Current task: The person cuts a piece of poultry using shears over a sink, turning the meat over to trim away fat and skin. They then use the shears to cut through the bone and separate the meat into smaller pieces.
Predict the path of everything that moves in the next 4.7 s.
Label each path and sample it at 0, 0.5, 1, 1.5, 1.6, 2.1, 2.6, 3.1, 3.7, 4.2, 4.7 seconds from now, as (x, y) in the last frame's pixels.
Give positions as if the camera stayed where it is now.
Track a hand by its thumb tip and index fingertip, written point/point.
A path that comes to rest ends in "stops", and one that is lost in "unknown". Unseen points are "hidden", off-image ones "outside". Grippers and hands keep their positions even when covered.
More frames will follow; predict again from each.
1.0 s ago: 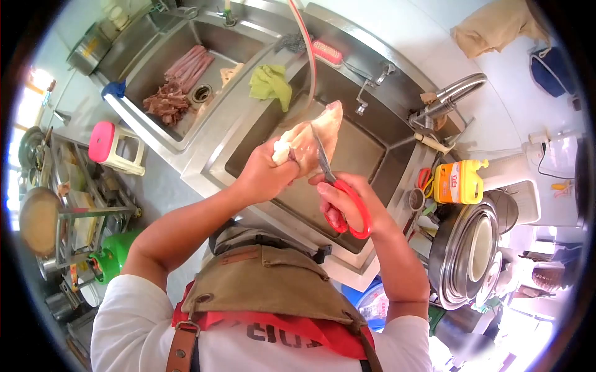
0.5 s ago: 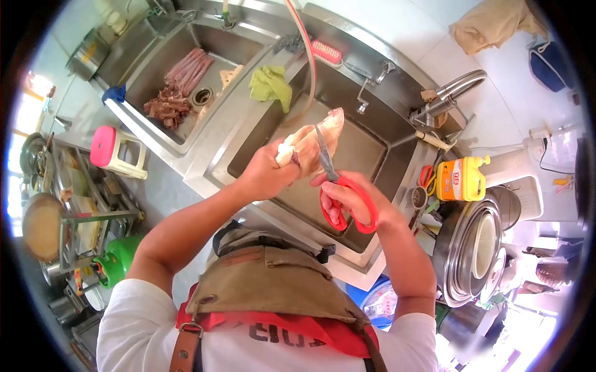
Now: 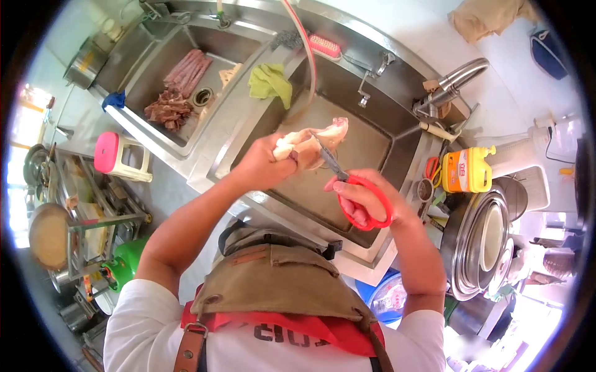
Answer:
raw poultry leg piece: (309, 146) (320, 152) (333, 156) (318, 160) (317, 159) (311, 157) (315, 158) (310, 158) (315, 164) (320, 168) (320, 166)
red-handled kitchen shears: (346, 180) (362, 151) (375, 148) (386, 172) (372, 196) (364, 208) (364, 209) (358, 203) (361, 206) (365, 203) (360, 189)
left hand: (297, 157)/(297, 146) (295, 146)/(316, 137) (322, 160)/(330, 143) (322, 154)/(322, 152) (317, 153)/(319, 150) (310, 152)/(317, 152) (310, 159)/(317, 159) (304, 157)/(314, 156) (309, 162)/(317, 162) (311, 167)/(325, 164) (315, 162)/(320, 165)
right hand: (339, 186)/(334, 194) (342, 154)/(343, 142) (358, 150)/(360, 134) (369, 183)/(370, 158) (364, 214)/(355, 194) (361, 224)/(352, 217) (359, 223)/(350, 219) (352, 217)/(344, 210) (355, 223)/(345, 210) (359, 221)/(347, 201) (351, 198)/(351, 208)

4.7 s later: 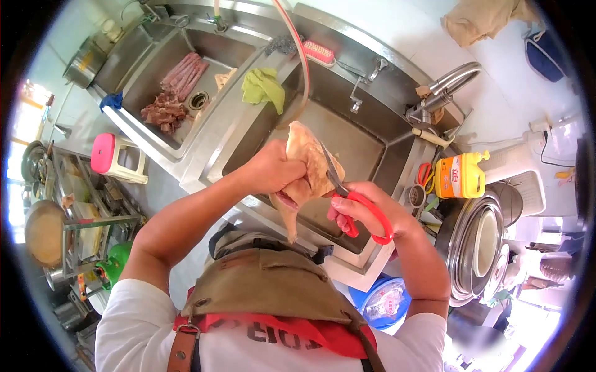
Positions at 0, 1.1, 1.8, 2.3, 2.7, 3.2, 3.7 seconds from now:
raw poultry leg piece: (306, 170) (298, 164) (291, 159) (297, 166) (302, 178) (302, 173) (299, 173)
red-handled kitchen shears: (346, 193) (342, 193) (338, 203) (338, 200) (331, 193) (331, 192) (331, 200)
left hand: (301, 166)/(307, 169) (292, 175)/(294, 177) (284, 156)/(286, 156) (292, 164)/(292, 164) (299, 178)/(302, 178) (296, 173)/(296, 172) (288, 183)/(290, 179)
right hand: (335, 202)/(336, 212) (332, 200)/(334, 209) (330, 214)/(322, 207) (330, 212)/(322, 207) (320, 203)/(319, 206) (321, 204)/(315, 205) (327, 215)/(318, 215)

